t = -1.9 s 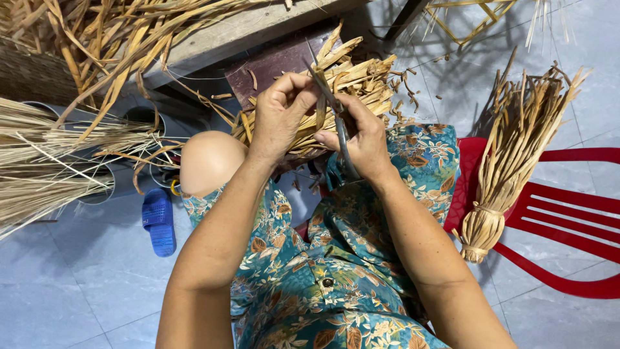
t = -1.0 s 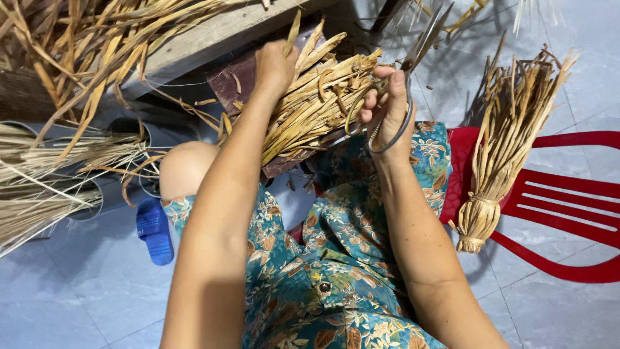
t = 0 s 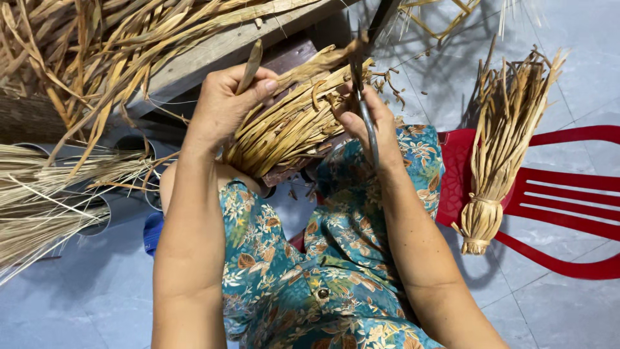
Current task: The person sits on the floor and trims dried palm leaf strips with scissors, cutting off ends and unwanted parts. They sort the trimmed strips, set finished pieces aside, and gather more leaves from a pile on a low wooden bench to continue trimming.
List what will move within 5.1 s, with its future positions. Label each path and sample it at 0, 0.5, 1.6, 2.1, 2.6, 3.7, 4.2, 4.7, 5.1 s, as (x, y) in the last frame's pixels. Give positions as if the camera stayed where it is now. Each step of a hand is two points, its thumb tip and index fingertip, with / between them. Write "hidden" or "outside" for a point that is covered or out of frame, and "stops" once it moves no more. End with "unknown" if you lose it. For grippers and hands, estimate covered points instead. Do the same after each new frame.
large metal scissors: (359, 94) (350, 105) (341, 103) (359, 97) (409, 88) (358, 97) (350, 105) (382, 89) (390, 81)
small bunch of dried leaf strips: (250, 70) (308, 71) (298, 73) (303, 70) (283, 41) (267, 70) (305, 72) (294, 58) (290, 66)
left hand: (275, 84)/(278, 78) (320, 78)/(316, 63) (324, 80)/(324, 80) (325, 83)/(326, 76) (301, 44)/(288, 44) (278, 89)/(278, 85) (314, 89)/(307, 69) (296, 74)/(285, 67) (292, 81)/(286, 74)
right hand: (341, 114)/(344, 89) (331, 124)/(337, 100) (317, 126)/(336, 101) (333, 112)/(345, 101) (411, 87)/(387, 80) (337, 108)/(343, 93) (331, 118)/(340, 109) (371, 89)/(362, 91) (363, 89)/(371, 77)

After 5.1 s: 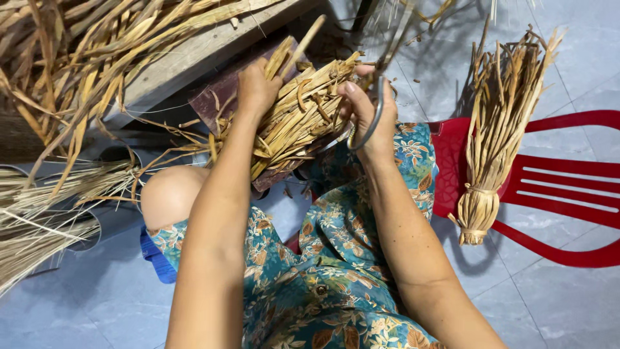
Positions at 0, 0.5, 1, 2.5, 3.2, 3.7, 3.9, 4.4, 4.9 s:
large metal scissors: (379, 74) (400, 78) (402, 77) (341, 92) (372, 73) (376, 66) (390, 65) (368, 72) (328, 98)
small bunch of dried leaf strips: (276, 60) (294, 76) (289, 70) (285, 79) (290, 71) (300, 83) (294, 96) (297, 93) (263, 73)
left hand: (280, 76)/(272, 69) (293, 95)/(291, 83) (297, 88)/(289, 79) (308, 84)/(309, 84) (293, 83)/(289, 75) (310, 106)/(313, 98) (303, 117)/(306, 108) (314, 100)/(318, 81) (282, 81)/(286, 76)
right hand: (351, 84)/(359, 70) (368, 78)/(383, 64) (364, 72)/(384, 61) (320, 104)/(323, 93) (357, 82)/(367, 60) (366, 78)/(362, 55) (352, 84)/(375, 51) (335, 99)/(354, 63) (317, 126)/(317, 96)

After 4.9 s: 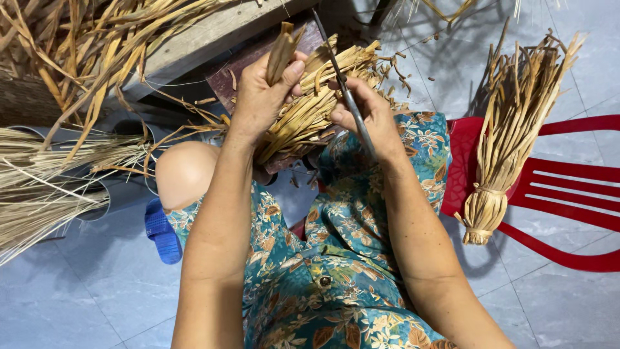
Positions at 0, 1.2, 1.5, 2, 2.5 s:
large metal scissors: (344, 87) (415, 68) (407, 63) (409, 61) (357, 83)
small bunch of dried leaf strips: (281, 56) (303, 70) (280, 56) (298, 75) (273, 63)
left hand: (300, 66)/(304, 61) (299, 88)/(292, 80) (285, 77)/(281, 66) (310, 99)/(319, 82) (293, 83)/(297, 64)
right hand: (331, 114)/(333, 85) (409, 66)/(396, 60) (375, 70)/(389, 52) (366, 81)/(389, 48) (336, 107)/(344, 72)

